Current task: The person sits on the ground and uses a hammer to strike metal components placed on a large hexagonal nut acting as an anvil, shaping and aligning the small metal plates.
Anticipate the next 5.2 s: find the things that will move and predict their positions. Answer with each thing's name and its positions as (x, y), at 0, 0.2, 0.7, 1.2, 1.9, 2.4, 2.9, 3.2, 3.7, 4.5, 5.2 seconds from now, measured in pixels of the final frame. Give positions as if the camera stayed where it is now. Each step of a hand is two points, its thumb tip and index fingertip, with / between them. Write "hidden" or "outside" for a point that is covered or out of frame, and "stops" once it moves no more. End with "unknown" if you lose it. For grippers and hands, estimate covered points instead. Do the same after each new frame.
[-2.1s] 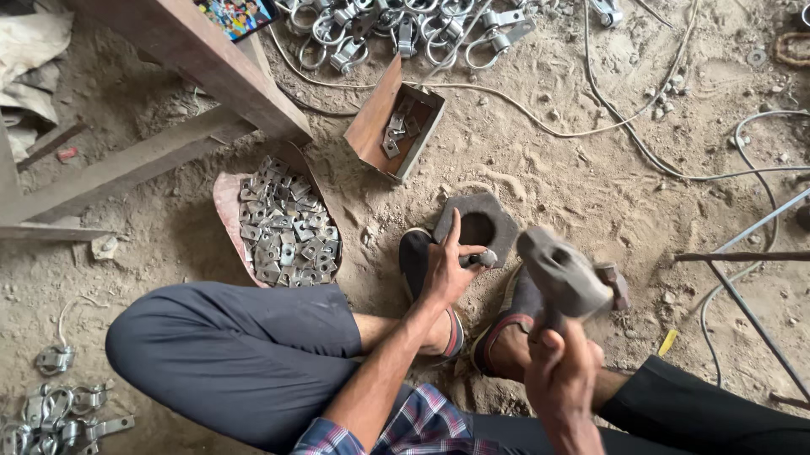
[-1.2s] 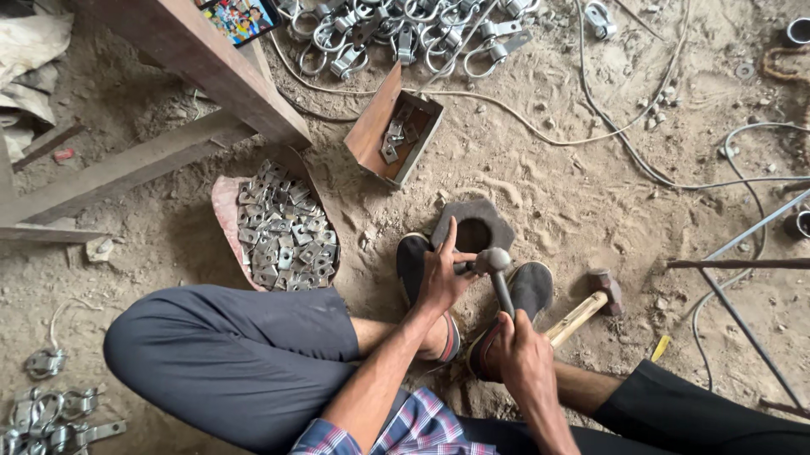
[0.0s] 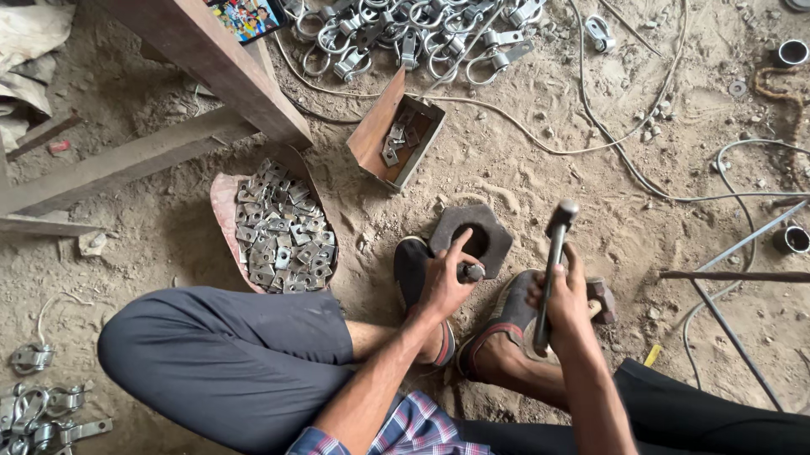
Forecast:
metal-handled hammer: (553, 265) (554, 256) (520, 222) stops
wooden-handled hammer: (597, 305) (597, 305) (597, 305) (597, 305) (585, 319) (589, 318) (585, 317) (589, 319) (589, 322) (590, 326) (617, 307)
left hand: (481, 273)/(470, 228) (479, 279)/(462, 224) (465, 270)/(472, 227) (464, 262)/(478, 231) (347, 101)/(307, 59) (297, 75)/(238, 47) (307, 80)/(253, 70) (305, 79)/(245, 61) (302, 79)/(244, 53) (302, 75)/(246, 58) (431, 175)/(427, 165)
right hand: (560, 269)/(559, 249) (554, 245)/(547, 233) (517, 250)/(512, 241) (556, 281)/(584, 274) (566, 322)/(605, 327) (572, 327)/(609, 332) (570, 321)/(613, 331) (572, 325)/(615, 333) (574, 325)/(615, 335) (576, 327)/(621, 340) (613, 285)/(603, 292)

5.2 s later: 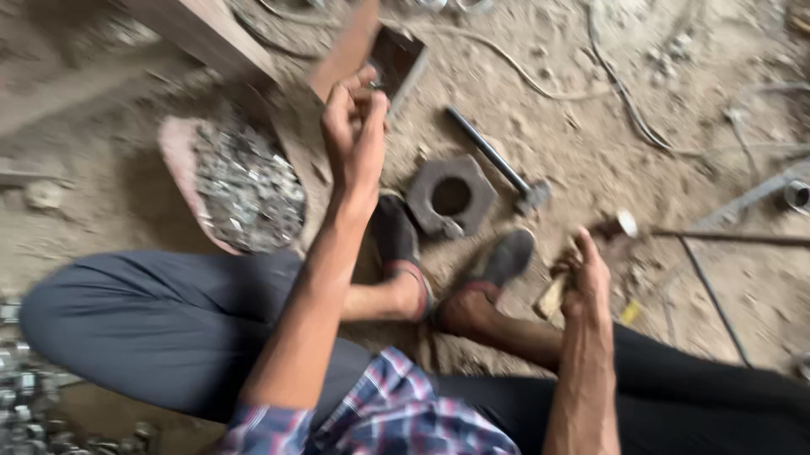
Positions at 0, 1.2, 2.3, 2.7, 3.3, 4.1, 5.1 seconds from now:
wooden-handled hammer: (585, 257) (517, 245) (465, 234) (468, 227) (461, 210) (478, 253) (515, 236)
left hand: (383, 105)/(379, 93) (326, 196)/(325, 176) (370, 214)/(370, 193) (393, 226)/(395, 209) (396, 218)/(402, 203) (363, 199)/(359, 181) (340, 198)/(331, 183)
right hand: (584, 232)/(572, 239) (502, 260)/(524, 270) (496, 240)/(517, 225) (580, 345)/(607, 355) (467, 207)/(498, 204) (485, 277)/(515, 277) (520, 259)/(544, 264)

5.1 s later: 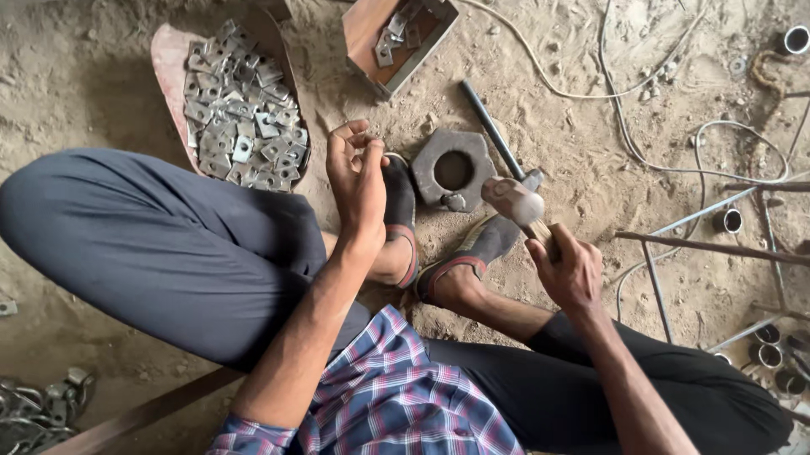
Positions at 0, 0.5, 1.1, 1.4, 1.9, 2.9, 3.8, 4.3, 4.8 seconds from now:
wooden-handled hammer: (529, 220) (514, 210) (482, 241) (494, 237) (502, 214) (520, 219) (556, 252) (538, 232) (489, 243)
left hand: (376, 144)/(368, 127) (383, 146)/(377, 137) (350, 155)/(346, 137) (349, 151)/(348, 136) (351, 148)/(349, 134) (373, 156)/(374, 148) (395, 173)/(399, 163) (358, 172)/(350, 148) (361, 167)/(350, 145)
right hand: (529, 242)/(549, 251) (514, 233)/(533, 247) (486, 256)/(513, 255) (507, 258)/(530, 262) (505, 236)/(524, 243) (526, 244)/(533, 264) (572, 261)/(535, 268) (547, 253)/(513, 262) (499, 259)/(469, 266)

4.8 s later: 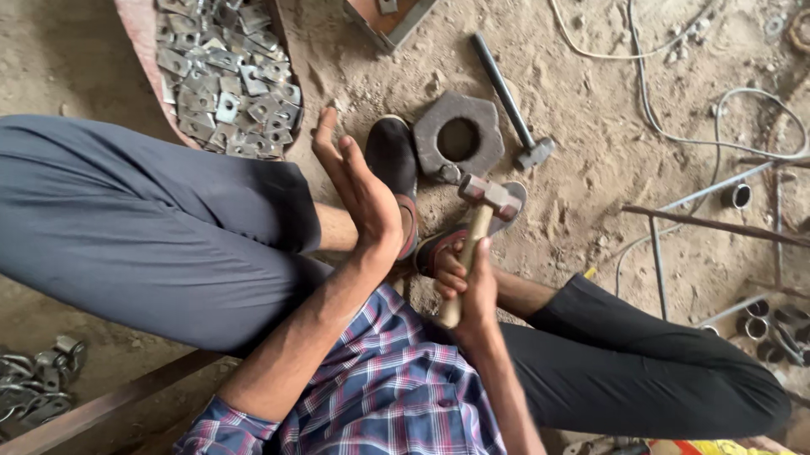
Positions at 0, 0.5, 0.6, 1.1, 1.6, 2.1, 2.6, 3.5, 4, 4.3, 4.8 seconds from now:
wooden-handled hammer: (480, 225) (553, 177) (526, 146) (458, 170) (482, 157) (620, 193) (527, 215) (641, 180) (526, 250) (574, 237) (523, 243)
left hand: (345, 140)/(333, 112) (323, 134)/(309, 104) (309, 133)/(284, 103) (273, 141)/(237, 109) (272, 143)/(240, 115) (302, 139)/(275, 104) (304, 139)/(276, 106) (301, 145)/(271, 119) (302, 133)/(279, 111) (311, 138)/(288, 113) (360, 133)/(361, 115)
right hand: (489, 242)/(457, 247) (546, 216)/(540, 238) (527, 193)/(548, 209) (476, 188)/(442, 178) (503, 171)/(529, 196) (634, 201)/(598, 210) (528, 231)/(509, 250) (647, 205)/(628, 224) (534, 263)/(508, 268) (564, 244)/(544, 247) (521, 262)/(504, 270)

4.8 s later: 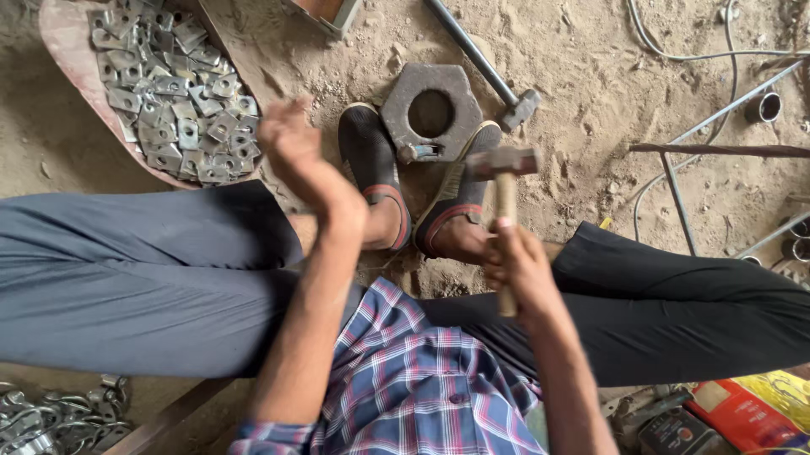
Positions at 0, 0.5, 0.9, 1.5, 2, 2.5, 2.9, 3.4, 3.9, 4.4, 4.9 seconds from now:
wooden-handled hammer: (505, 202) (558, 209) (548, 201) (549, 207) (552, 209) (553, 209) (549, 208) (552, 209) (555, 209) (553, 207) (547, 206)
steel punch: (408, 153) (408, 153) (408, 153) (408, 153) (408, 153) (408, 153) (408, 153) (421, 174) (433, 192) (443, 209) (457, 154)
left hand: (298, 126)/(301, 106) (403, 104)/(421, 103) (431, 105)/(446, 118) (408, 122)/(428, 134) (425, 120)/(429, 128) (429, 162)/(424, 153) (426, 156)/(424, 151) (413, 220)/(426, 203) (408, 213)/(412, 200) (423, 211)/(409, 203) (446, 165)/(433, 146)
right hand: (505, 224)/(491, 235) (557, 221)/(537, 225) (548, 217)/(529, 223) (550, 221)/(528, 229) (550, 221)/(529, 228) (550, 220)/(529, 227) (546, 222)/(526, 227) (539, 221)/(528, 228) (548, 219)/(530, 226) (553, 217)/(527, 226) (547, 218)/(522, 227)

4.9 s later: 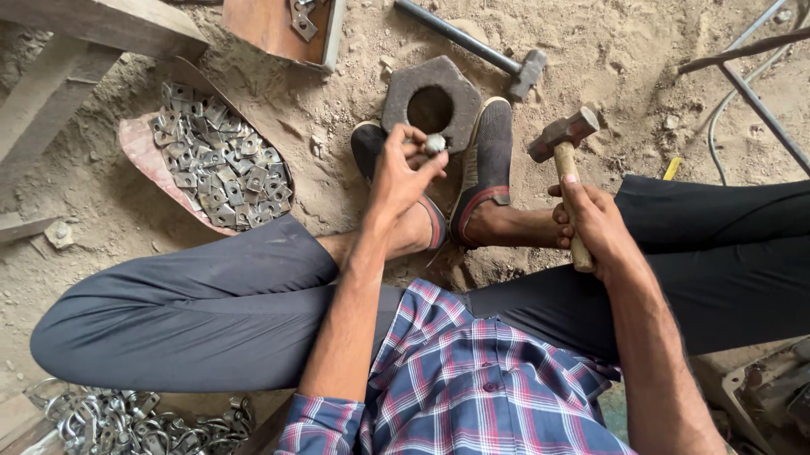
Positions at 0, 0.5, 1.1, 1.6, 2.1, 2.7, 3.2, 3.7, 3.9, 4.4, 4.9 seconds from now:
wooden-handled hammer: (567, 166) (565, 168) (552, 161) (458, 144) (454, 144) (536, 155) (535, 161) (532, 163) stops
steel punch: (433, 145) (420, 117) (434, 121) (424, 133) (416, 138) (410, 159) (415, 182) (419, 201) (420, 208) stops
left hand: (444, 156)/(427, 142) (429, 126)/(429, 109) (441, 136)/(428, 110) (443, 143)/(433, 118) (435, 145)/(426, 125) (419, 170)/(416, 146) (413, 170)/(427, 156) (409, 147)/(409, 153) (409, 144)/(409, 148) (411, 146)/(409, 152) (414, 138)/(413, 136)
right hand: (567, 178)/(549, 194) (565, 178)/(547, 193) (548, 183)/(540, 198) (457, 188)/(478, 185) (455, 189)/(469, 189) (533, 175)/(526, 191) (534, 180)/(522, 197) stops

